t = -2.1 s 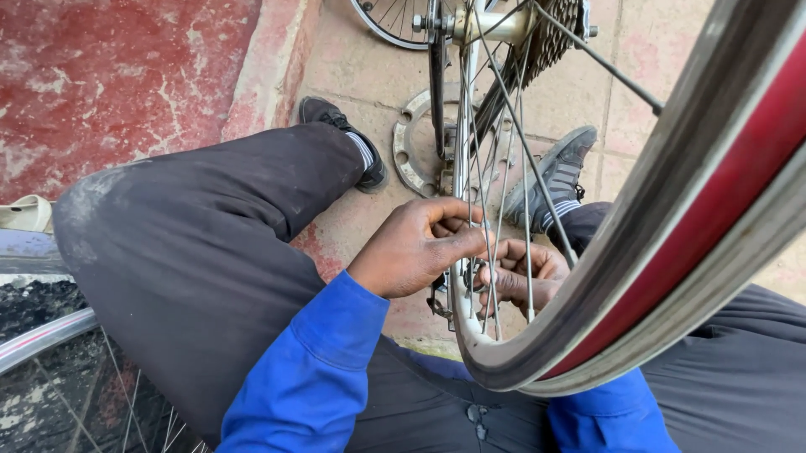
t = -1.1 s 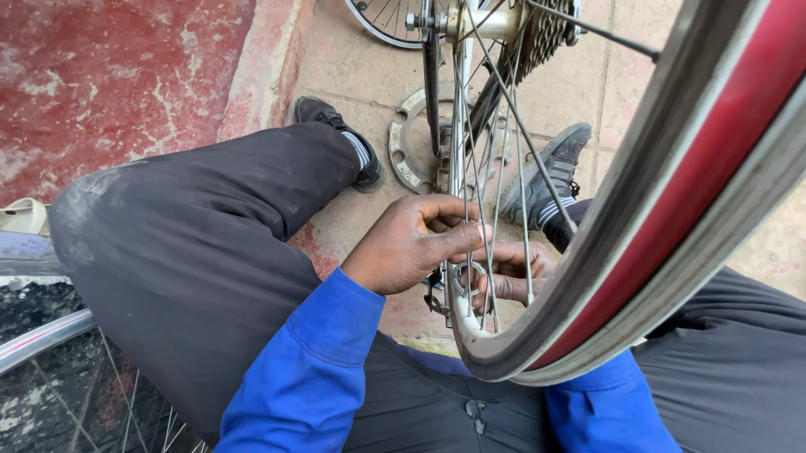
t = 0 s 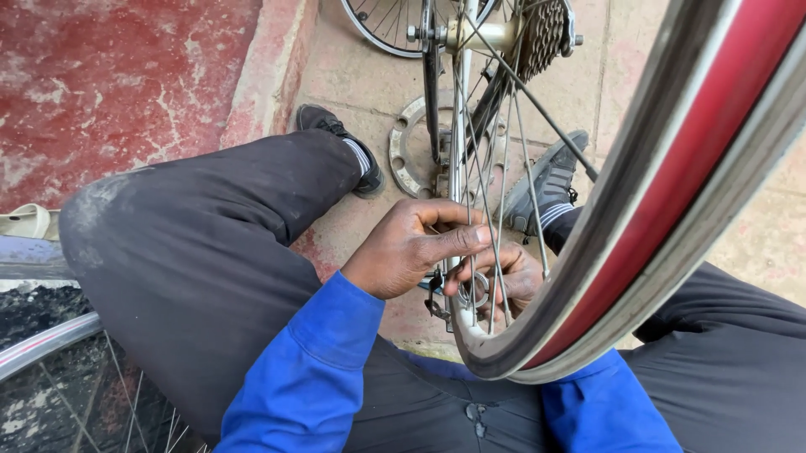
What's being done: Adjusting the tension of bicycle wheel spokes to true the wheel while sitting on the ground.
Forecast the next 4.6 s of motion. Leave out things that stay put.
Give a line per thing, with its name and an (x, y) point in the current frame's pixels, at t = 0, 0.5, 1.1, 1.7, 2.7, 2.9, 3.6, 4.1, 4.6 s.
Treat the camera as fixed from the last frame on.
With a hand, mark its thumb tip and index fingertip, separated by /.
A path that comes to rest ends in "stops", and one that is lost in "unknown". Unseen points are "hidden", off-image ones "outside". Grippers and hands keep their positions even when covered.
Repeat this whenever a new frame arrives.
small round metal spoke wrench: (472, 288) (473, 287) (468, 284) (471, 275) (472, 273) (467, 270) (459, 266) stops
left hand: (482, 233)/(489, 235) (481, 230)/(487, 233) (475, 221)/(479, 236) (453, 225)/(459, 225) (457, 238)/(460, 236) stops
right hand: (480, 294)/(458, 275) (466, 289)/(451, 267) (472, 290)/(462, 264) (470, 293)/(465, 266) (472, 293)/(482, 253) (462, 291)/(473, 254) (445, 281)/(463, 253) (448, 280)/(465, 254) (454, 280)/(464, 261)

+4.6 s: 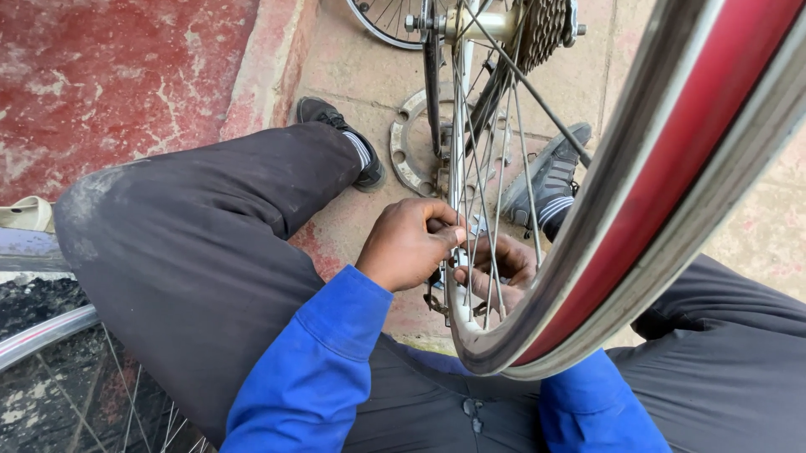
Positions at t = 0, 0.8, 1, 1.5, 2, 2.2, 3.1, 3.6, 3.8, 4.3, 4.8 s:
bicycle wheel with red rim tape: (579, 189) (580, 187) (581, 189) (583, 184) (582, 175) stops
right hand: (451, 276)/(462, 257) (459, 264)/(461, 259) (457, 265)/(469, 275) (457, 263)/(475, 279) (461, 256)/(462, 245) (458, 264)/(461, 246) (444, 266)/(462, 259) (437, 275)/(475, 270) (431, 273)/(482, 272) (439, 267)/(479, 277) (447, 269)/(478, 284)

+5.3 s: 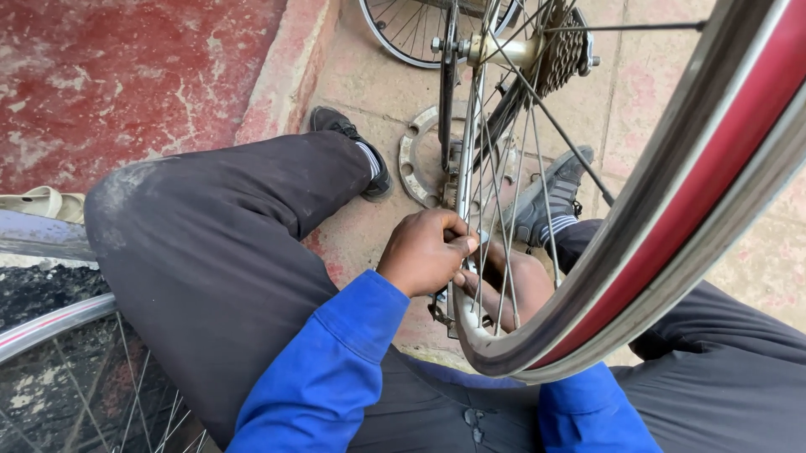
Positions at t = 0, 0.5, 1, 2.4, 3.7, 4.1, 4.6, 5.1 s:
bicycle wheel with red rim tape: (594, 191) (593, 197) (594, 199) (596, 201) (592, 206) stops
small round metal spoke wrench: (470, 267) (468, 275) (473, 278) (511, 250) (511, 251) (511, 251) (508, 252) (499, 255)
left hand: (469, 244)/(467, 242) (471, 237)/(473, 229) (467, 237)/(473, 231) (463, 228)/(471, 211) (453, 171)/(458, 208) (459, 176)/(464, 206) (490, 206)/(492, 180) (472, 191)/(482, 195)
right hand: (451, 283)/(474, 280) (460, 294)/(469, 269) (476, 292)/(484, 268) (504, 248)/(514, 239) (505, 248)/(513, 241) stops

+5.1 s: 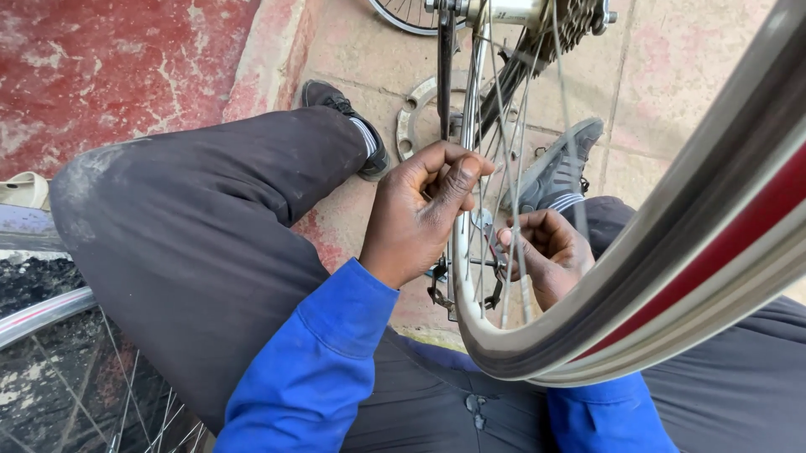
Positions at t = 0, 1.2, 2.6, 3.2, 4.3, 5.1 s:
left hand: (477, 170)/(487, 175) (467, 156)/(473, 185) (466, 187)/(461, 170) (441, 248)/(434, 245) (429, 239)/(421, 256) (495, 187)/(470, 180)

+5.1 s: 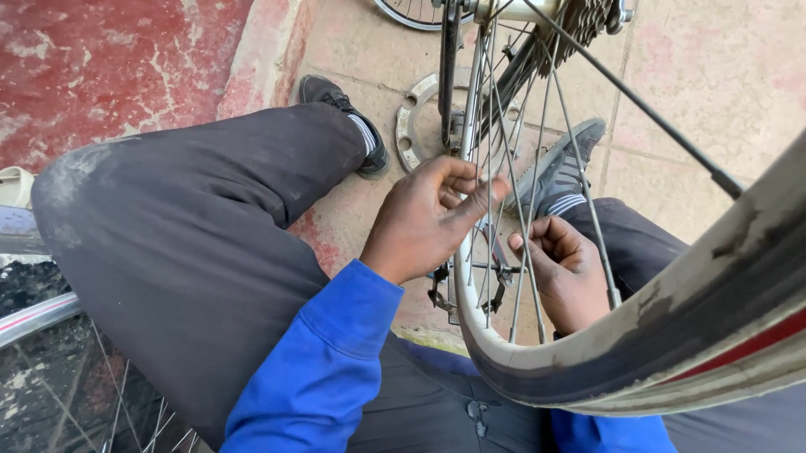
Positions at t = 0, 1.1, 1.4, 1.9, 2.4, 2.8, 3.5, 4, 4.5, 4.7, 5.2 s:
left hand: (499, 193)/(472, 184) (454, 204)/(476, 214) (478, 195)/(506, 200) (495, 179)/(487, 129) (482, 167)/(481, 141) (447, 146)/(463, 134) (461, 155)/(504, 168) (465, 152)/(462, 152) (427, 143)/(482, 155) (451, 146)/(464, 148) (443, 156)/(511, 186)

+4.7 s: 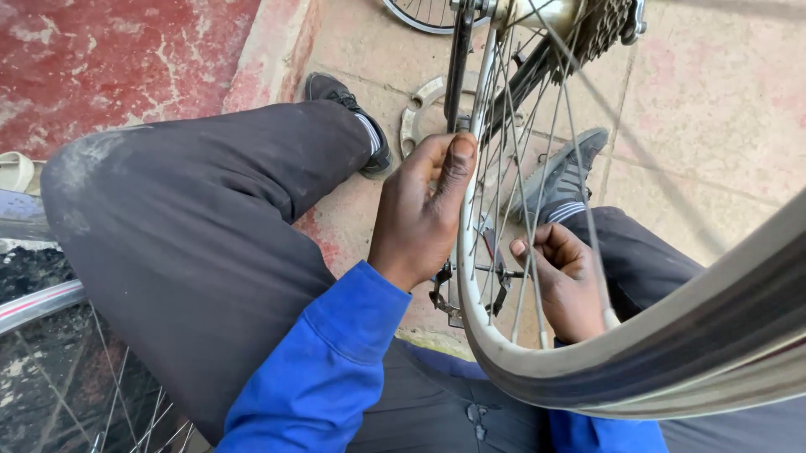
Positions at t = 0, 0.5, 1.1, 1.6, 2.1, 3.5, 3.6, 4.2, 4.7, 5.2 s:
left hand: (470, 144)/(480, 147) (464, 154)/(529, 187) (420, 260)/(411, 261) (427, 278)/(408, 271) (427, 255)/(417, 256) (431, 290)/(414, 271) (428, 275)/(414, 265) (415, 259)/(409, 269) (422, 258)/(413, 262) (428, 267)/(424, 264)

